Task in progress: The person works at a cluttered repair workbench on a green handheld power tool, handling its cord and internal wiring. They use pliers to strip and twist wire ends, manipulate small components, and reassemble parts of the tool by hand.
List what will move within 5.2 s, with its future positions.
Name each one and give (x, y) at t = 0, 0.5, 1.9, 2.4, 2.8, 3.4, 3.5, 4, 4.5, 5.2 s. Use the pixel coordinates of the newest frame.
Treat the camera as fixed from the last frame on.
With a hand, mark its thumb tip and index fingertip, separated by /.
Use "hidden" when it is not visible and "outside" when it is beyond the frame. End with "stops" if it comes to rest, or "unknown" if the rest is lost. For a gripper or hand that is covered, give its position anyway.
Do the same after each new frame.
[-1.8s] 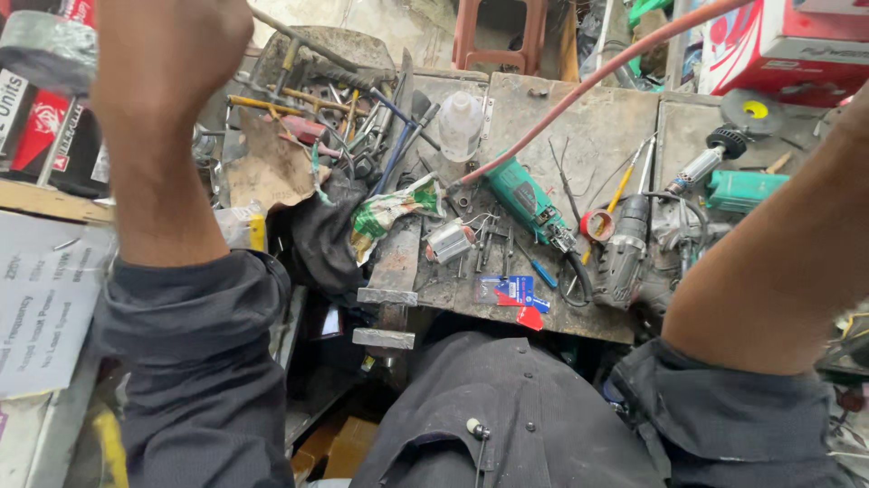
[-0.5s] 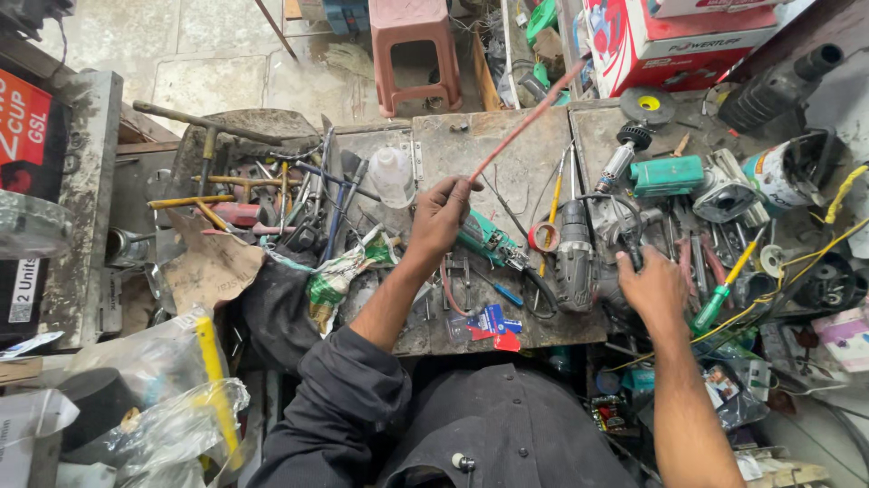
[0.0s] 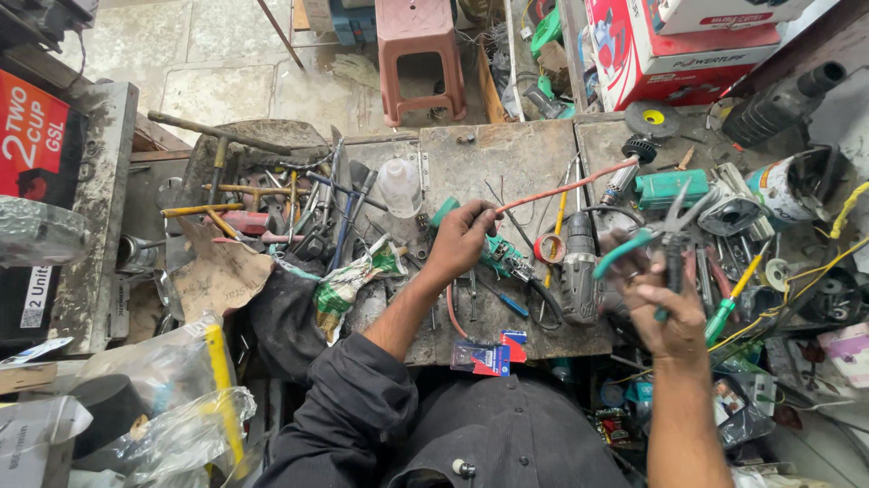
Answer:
orange power cord: (505, 207) (513, 211) (451, 246) (452, 242) (452, 247) (451, 240) (451, 240) (449, 247) (515, 238) (467, 292)
green-handled pliers: (660, 244) (552, 266) (537, 249) (532, 251) (533, 256) (532, 263) (531, 261) (538, 258) (554, 256) (555, 250)
left hand: (494, 212)/(499, 216) (504, 215)/(509, 208) (527, 249)/(531, 238) (528, 245)/(525, 237) (524, 248)/(525, 242) (517, 259)/(519, 249) (524, 252)/(522, 245) (540, 267)/(521, 245) (529, 245)/(513, 237) (509, 211)/(520, 199)
right hand: (642, 293)/(651, 271) (548, 307)/(538, 285) (516, 273)/(520, 280) (520, 287)/(515, 270) (526, 296)/(519, 281) (530, 299)/(515, 276) (531, 298)/(521, 278) (531, 291)/(528, 280) (543, 282)/(538, 264) (554, 277)/(564, 237)

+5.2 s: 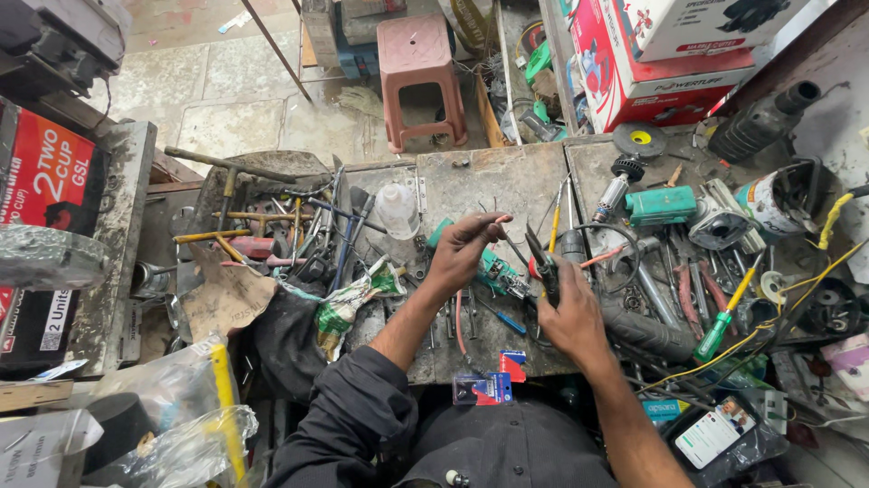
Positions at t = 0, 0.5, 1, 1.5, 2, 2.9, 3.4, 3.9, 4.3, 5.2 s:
orange power cord: (459, 309) (450, 321) (449, 327) (447, 328) (454, 346) (448, 335) stops
green-handled pliers: (545, 267) (530, 265) (528, 272) (527, 277) (546, 266) (527, 284) (525, 287) (524, 287) (524, 287) (534, 291)
left hand: (498, 230)/(508, 219) (503, 233)/(514, 220) (504, 236)/(515, 225) (519, 260)/(502, 243) (531, 256)/(498, 261) (511, 249)/(514, 242) (506, 245)/(510, 235) (507, 245)/(512, 235) (505, 244)/(507, 236) (522, 272)/(504, 262)
right hand: (544, 293)/(552, 254) (531, 292)/(542, 256) (530, 305)/(541, 262) (529, 304)/(535, 274) (536, 289)/(542, 271) (530, 324)/(514, 293) (525, 316)/(537, 276) (524, 318)/(529, 277) (522, 323)/(513, 304) (531, 315)/(529, 281)

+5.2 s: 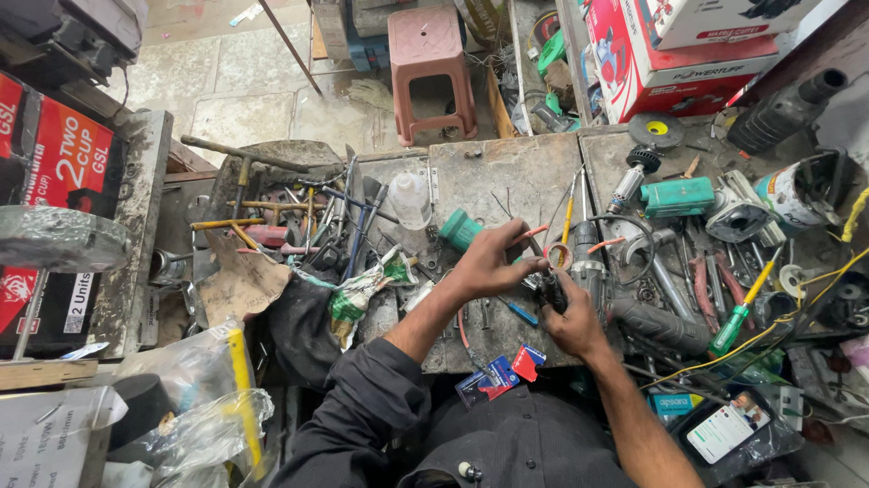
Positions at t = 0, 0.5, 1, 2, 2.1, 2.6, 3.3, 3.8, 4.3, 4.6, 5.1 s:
green-handled pliers: (550, 279) (552, 272) (548, 270) (554, 261) (556, 262) (559, 263) (555, 266) (563, 262) (565, 259) (554, 262) (622, 259)
left hand: (539, 258)/(520, 248) (540, 250)/(501, 254) (545, 245)/(500, 256) (536, 235)/(521, 223) (526, 226)/(519, 225) (549, 243)/(511, 241) (555, 251)/(503, 258) (549, 247)/(513, 245) (551, 251)/(519, 241) (549, 245)/(505, 252) (514, 231)/(510, 221)
right hand: (546, 303)/(544, 269) (549, 294)/(555, 267) (542, 298)/(545, 277) (552, 284)/(570, 264) (551, 283)/(571, 261) (555, 289)/(563, 260) (541, 300)/(545, 283) (549, 290)/(554, 274) (556, 285)/(563, 266) (544, 292)/(546, 269) (612, 281)/(606, 257)

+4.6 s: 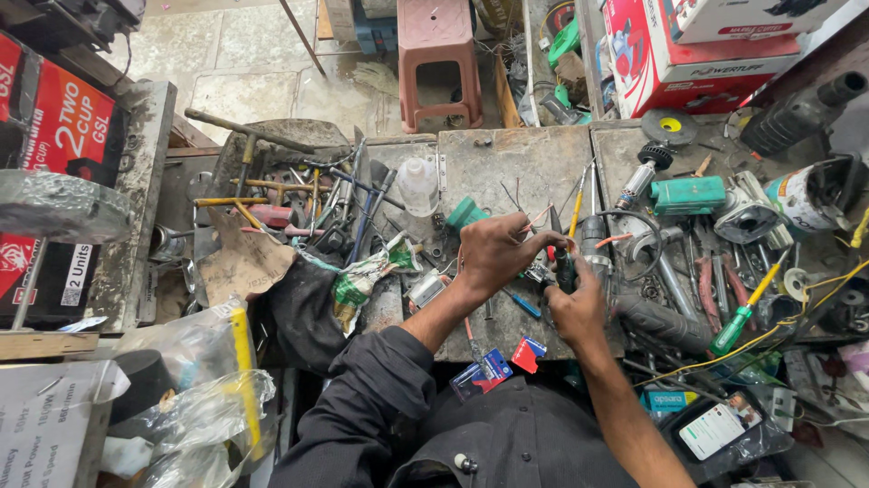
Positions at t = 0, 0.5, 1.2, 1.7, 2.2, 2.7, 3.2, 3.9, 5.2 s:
orange power cord: (470, 329) (468, 321) (479, 310) (476, 314) (474, 315) (476, 316) (472, 314) (466, 314) (494, 308)
green-handled pliers: (562, 256) (631, 256) (565, 267) (554, 269) (557, 271) (558, 270) (558, 276) (562, 276) (587, 269)
left hand: (561, 239)/(515, 244) (526, 223)/(521, 213) (539, 226)/(545, 224) (537, 227)/(539, 230) (536, 227)/(538, 234) (533, 231)/(542, 229) (537, 235)/(541, 241) (550, 251)/(532, 249) (539, 227)/(546, 222)
right hand: (550, 286)/(553, 263) (619, 279)/(614, 254) (564, 295)/(576, 260) (556, 298)/(568, 262) (558, 298)/(569, 263) (559, 298)/(573, 263) (560, 304)/(567, 270) (561, 303)/(569, 266) (577, 295)/(577, 264)

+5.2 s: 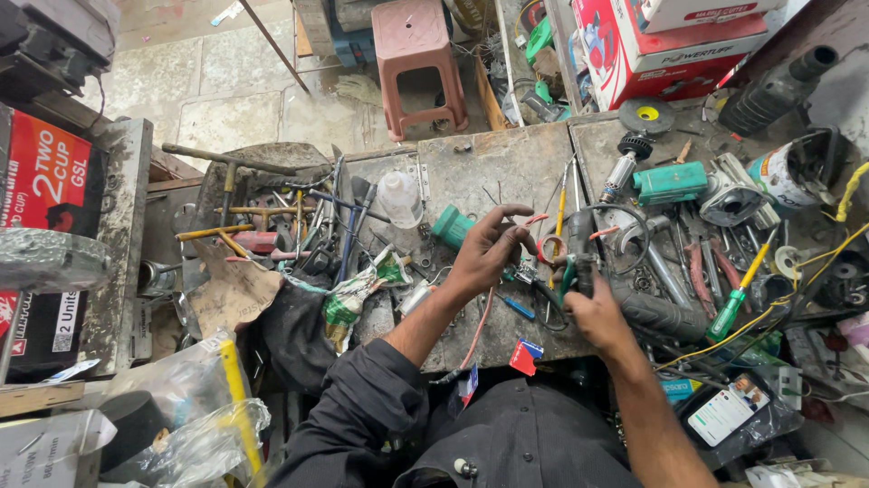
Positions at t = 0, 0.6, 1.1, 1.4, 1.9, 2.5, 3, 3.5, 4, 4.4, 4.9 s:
orange power cord: (485, 314) (478, 318) (481, 321) (476, 320) (471, 325) (460, 342) (473, 329) (477, 317) (473, 319) (475, 323) (477, 310)
green-handled pliers: (576, 266) (551, 271) (548, 274) (550, 275) (552, 277) (557, 268) (614, 252) (562, 274) (554, 272) (552, 275) (541, 275)
left hand: (522, 230)/(529, 224) (526, 232)/(528, 232) (523, 229)/(529, 236) (526, 229)/(532, 243) (526, 231)/(527, 248) (533, 243)/(504, 257) (524, 234)/(529, 236) (527, 240)/(528, 234) (523, 234)/(526, 228) (527, 236)/(533, 240) (509, 220)/(515, 228)
right hand: (567, 293)/(566, 261) (550, 300)/(560, 260) (549, 303)/(553, 260) (551, 302)/(558, 260) (551, 301)/(550, 267) (554, 286)/(562, 271) (596, 272)/(586, 244) (557, 298)/(563, 262) (553, 302)/(563, 261) (553, 306)/(559, 265) (547, 306)/(554, 273)

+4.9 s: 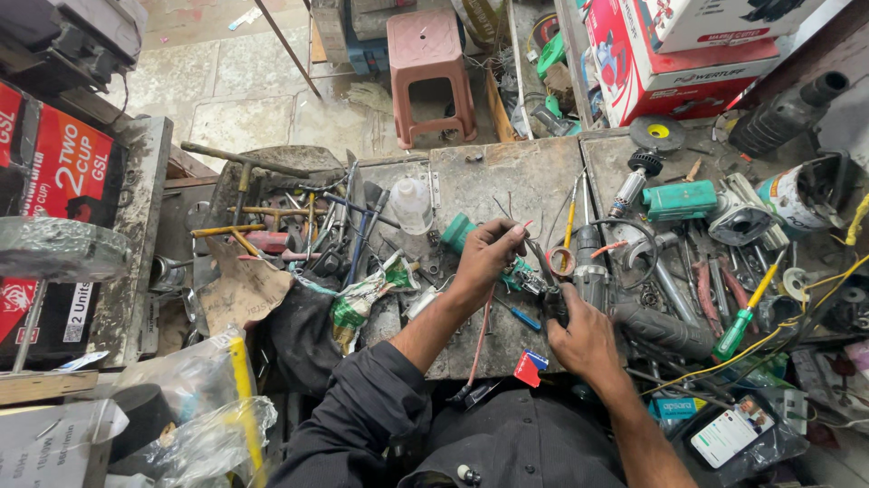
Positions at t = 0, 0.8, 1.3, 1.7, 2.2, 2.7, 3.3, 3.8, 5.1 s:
orange power cord: (485, 319) (493, 305) (546, 264) (545, 262) (511, 274) (546, 181) (552, 186) (536, 205) (508, 241)
green-handled pliers: (550, 286) (541, 258) (564, 246) (565, 254) (564, 245) (563, 242) (566, 243) (547, 250) (570, 349)
left hand: (521, 229)/(526, 237) (522, 196)/(525, 206) (555, 169)/(558, 173) (549, 170)/(555, 177) (547, 180)/(549, 190) (547, 182)/(551, 189) (556, 181)/(561, 190) (541, 167)/(544, 176) (490, 149)/(495, 161)
right hand: (555, 317)/(563, 284) (548, 293)/(563, 263) (562, 284)/(583, 269) (566, 293)/(584, 277) (561, 282)/(582, 258) (553, 280)/(580, 252) (560, 278)/(579, 259) (550, 289)/(566, 260) (567, 385)/(574, 367)

